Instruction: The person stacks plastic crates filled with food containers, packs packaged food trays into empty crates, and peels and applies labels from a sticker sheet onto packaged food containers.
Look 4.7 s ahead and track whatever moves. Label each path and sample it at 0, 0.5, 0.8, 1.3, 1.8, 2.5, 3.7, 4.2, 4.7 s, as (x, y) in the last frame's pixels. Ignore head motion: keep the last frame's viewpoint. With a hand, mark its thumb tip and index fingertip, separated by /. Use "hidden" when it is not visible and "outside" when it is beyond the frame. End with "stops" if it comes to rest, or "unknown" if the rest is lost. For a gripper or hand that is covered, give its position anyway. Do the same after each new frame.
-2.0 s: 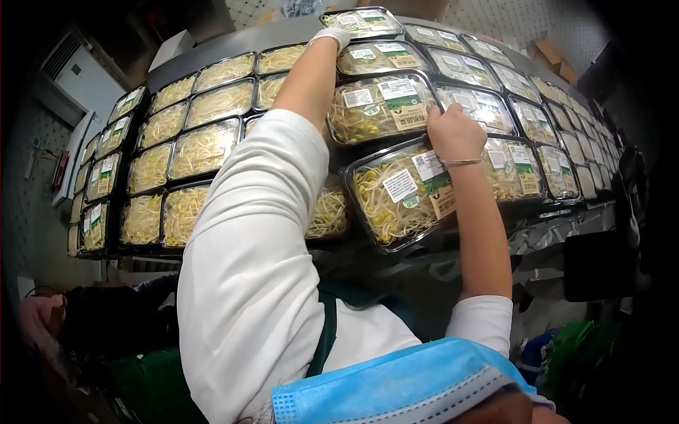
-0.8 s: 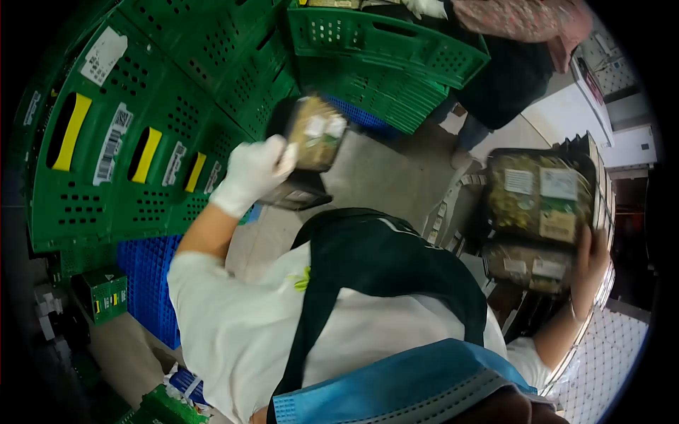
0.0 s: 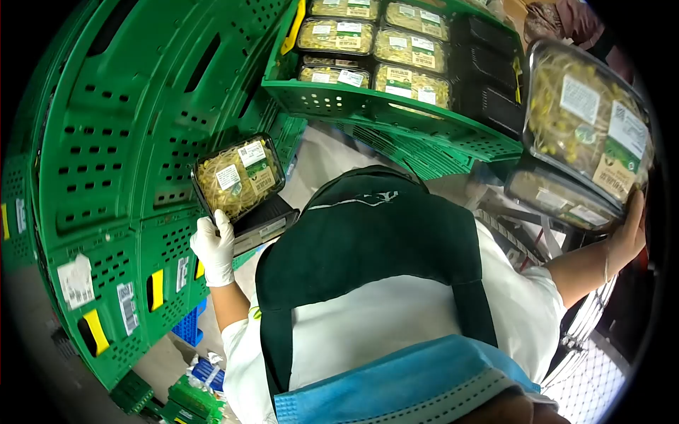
pair of bean sprout trays: (244, 191) (239, 156) (228, 173) (225, 150) (421, 2) (428, 63) hidden hidden hidden
pair of bean sprout trays: (578, 143) (519, 75) (351, 29) outside (491, 15) (491, 15) hidden hidden hidden
green plastic crate of food trays: (398, 69) (398, 69) (398, 69) (398, 69) (398, 69) (398, 69) (398, 69) (398, 69) (404, 52)
left hand: (219, 211)/(215, 230) (214, 168)/(204, 185) (205, 191)/(197, 208) (201, 175)/(193, 196) outside (416, 38)/(399, 30) (343, 271)/(344, 254) (292, 195)/(289, 176) (302, 17)/(293, 26)
right hand: (640, 190)/(634, 187) (598, 96)/(594, 92) outside/(407, 8) outside (512, 67)/(510, 64) (512, 163)/(511, 163) (407, 299)/(417, 291) (445, 236)/(453, 229) (513, 65)/(515, 55)

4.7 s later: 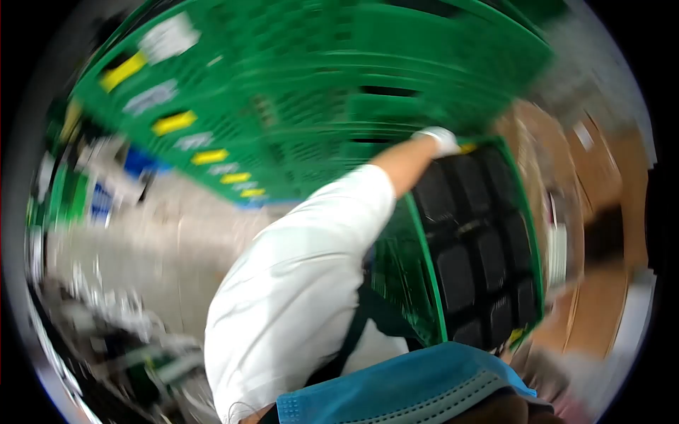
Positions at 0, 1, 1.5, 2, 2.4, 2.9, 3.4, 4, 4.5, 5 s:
green plastic crate of food trays: (469, 246) (176, 294) (125, 292) (101, 212) (109, 137) (140, 85) (139, 48) (154, 34) (166, 24) (165, 23)
left hand: (457, 153)/(446, 150) (121, 339)/(126, 338) (110, 351)/(114, 354) (75, 261)/(79, 265) (75, 162)/(78, 166) (106, 96)/(108, 102) (106, 61)/(107, 65) unknown
right hand: (513, 332)/(523, 328) (244, 278)/(261, 264) (119, 229)/(127, 221) (109, 153)/(117, 150) (122, 103)/(125, 104) (160, 55)/(167, 55) (166, 13)/(165, 15) unknown

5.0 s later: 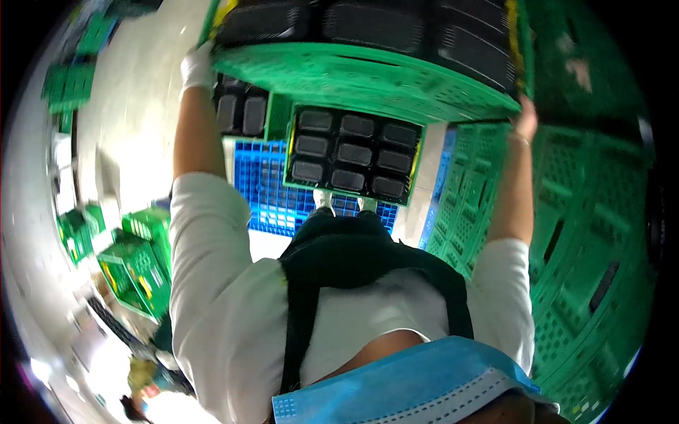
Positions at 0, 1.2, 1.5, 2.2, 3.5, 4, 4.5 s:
green plastic crate of food trays: (369, 34) (423, 9) (423, 9) hidden hidden hidden hidden
pair of bean sprout trays: hidden hidden hidden hidden outside outside (224, 412)
pair of bean sprout trays: hidden hidden hidden hidden outside outside (230, 391)
left hand: (210, 39)/(210, 44) (352, 269)/(355, 253) (362, 342)/(362, 335) (351, 394)/(353, 390) outside outside (225, 418)/(226, 420)
right hand: (524, 93)/(520, 89) (344, 368)/(341, 364) (332, 376)/(332, 373) (324, 384)/(322, 379) outside outside (232, 395)/(235, 396)

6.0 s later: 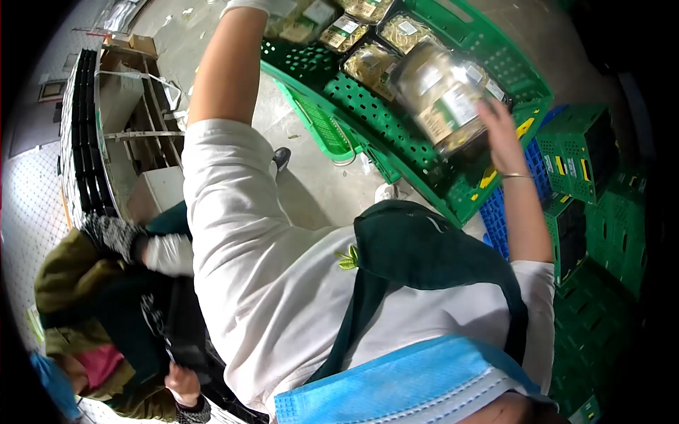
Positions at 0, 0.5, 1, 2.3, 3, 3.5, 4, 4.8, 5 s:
pair of bean sprout trays: hidden (399, 131) (416, 131) hidden hidden hidden hidden hidden hidden

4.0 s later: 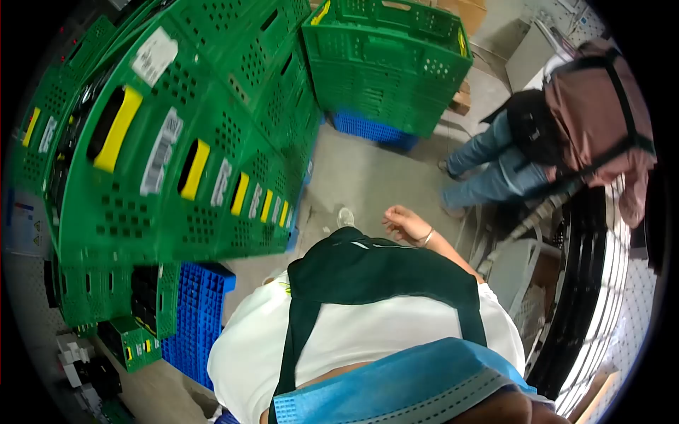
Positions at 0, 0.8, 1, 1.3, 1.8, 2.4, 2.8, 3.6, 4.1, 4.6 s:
sheet of green label stickers: hidden outside outside outside outside outside (318, 5) (431, 36) (494, 85) (475, 74)
left hand: (297, 263)/(292, 271) (324, 106)/(321, 113) (324, 106)/(326, 113) (329, 105)/(332, 112) (328, 107)/(331, 112) outside (291, 7)/(294, 6) (422, 24)/(412, 2) (469, 63)/(473, 63) (454, 57)/(464, 56)
right hand: (388, 212)/(388, 216) outside outside outside outside outside outside (474, 65)/(475, 63) (525, 113)/(530, 110) (501, 103)/(507, 100)

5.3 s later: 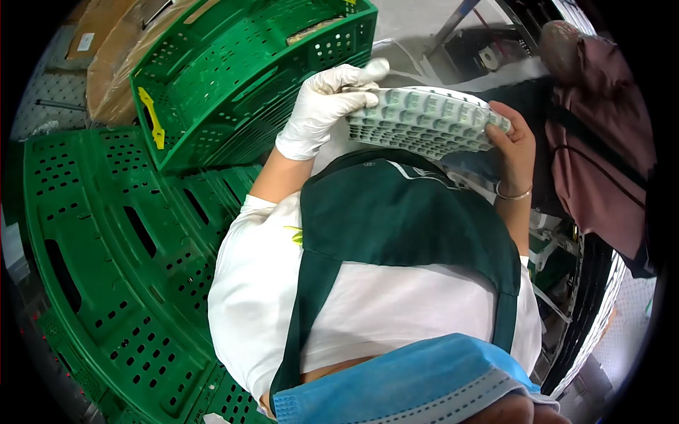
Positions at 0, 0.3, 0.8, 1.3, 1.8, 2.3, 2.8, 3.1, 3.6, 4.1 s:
sheet of green label stickers: (424, 121) (427, 127) (423, 129) (429, 143) (436, 141) (402, 113) (432, 61) (503, 26) (525, 19) outside
left hand: (372, 102)/(378, 82) (378, 117)/(384, 96) (370, 106)/(371, 94) (376, 123)/(381, 109) (374, 106)/(375, 91) (360, 90)/(361, 82) (413, 37)/(413, 37) (490, 7)/(491, 8) (526, 4)/(525, 6) outside
right hand: (489, 127)/(490, 104) (489, 126)/(489, 108) (487, 134)/(491, 125) (493, 146)/(490, 133) (501, 142)/(497, 144) (484, 117)/(499, 90) (495, 81)/(501, 66) (521, 39)/(524, 25) (544, 41)/(544, 36) outside

